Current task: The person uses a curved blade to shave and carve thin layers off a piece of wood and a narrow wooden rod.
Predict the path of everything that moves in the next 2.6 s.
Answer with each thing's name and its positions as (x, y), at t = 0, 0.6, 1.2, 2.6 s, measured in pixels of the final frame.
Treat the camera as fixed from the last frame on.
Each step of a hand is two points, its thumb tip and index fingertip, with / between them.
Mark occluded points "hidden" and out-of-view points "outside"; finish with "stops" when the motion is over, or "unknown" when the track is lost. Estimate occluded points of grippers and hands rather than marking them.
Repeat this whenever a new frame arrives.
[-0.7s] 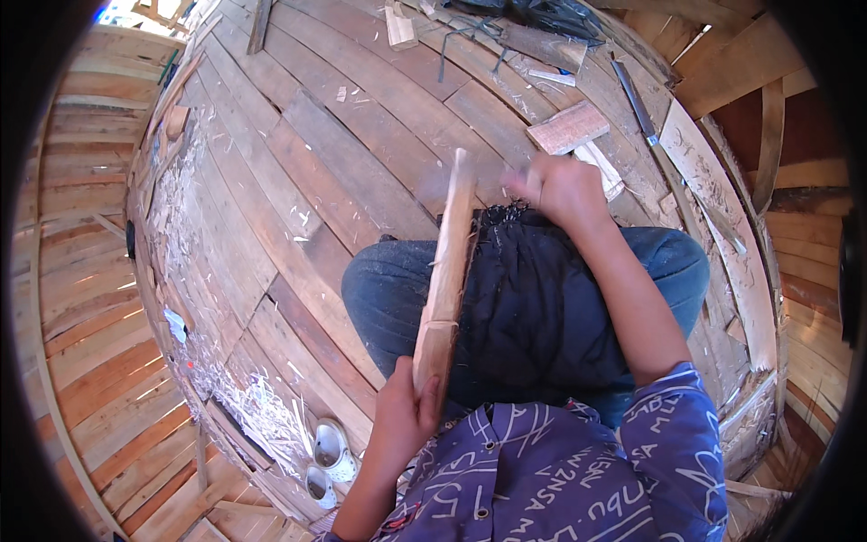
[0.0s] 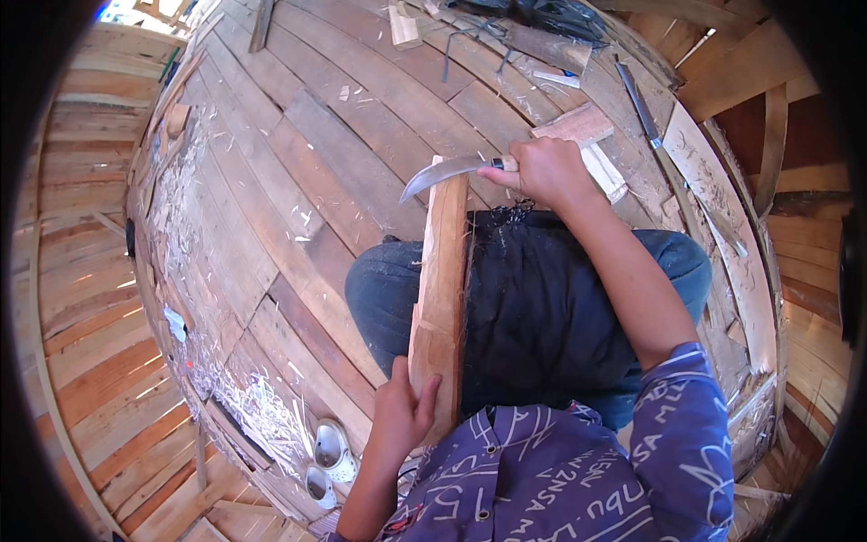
long piece of wood: (442, 295) (454, 303) (475, 287) (476, 283)
curved-blade knife: (471, 164) (475, 246) (521, 184) (683, 154)
left hand: (436, 381)/(415, 380) (439, 386)/(426, 377) (460, 369)/(439, 370) (461, 369)/(441, 370)
right hand: (486, 170)/(527, 171) (507, 254)/(545, 257) (531, 192)/(573, 183) (654, 110)/(673, 133)

